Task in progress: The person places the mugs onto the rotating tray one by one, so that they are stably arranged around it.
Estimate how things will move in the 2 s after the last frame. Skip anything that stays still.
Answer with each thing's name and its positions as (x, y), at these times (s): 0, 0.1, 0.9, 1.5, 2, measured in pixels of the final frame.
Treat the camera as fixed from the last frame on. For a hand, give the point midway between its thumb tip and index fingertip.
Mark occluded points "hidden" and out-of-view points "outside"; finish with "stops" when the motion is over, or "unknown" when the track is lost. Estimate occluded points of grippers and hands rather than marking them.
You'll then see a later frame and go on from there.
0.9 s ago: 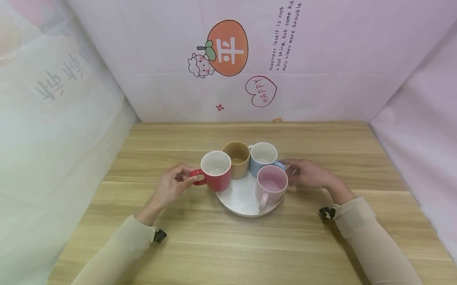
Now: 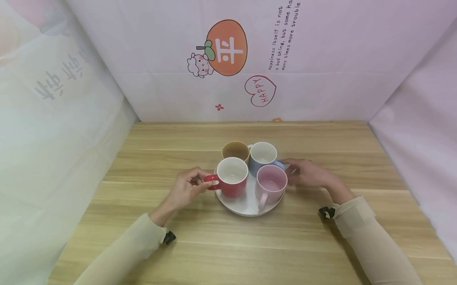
red mug with white interior: (233, 177) (235, 177) (241, 183) stops
left hand: (216, 182) (219, 182) (226, 186) stops

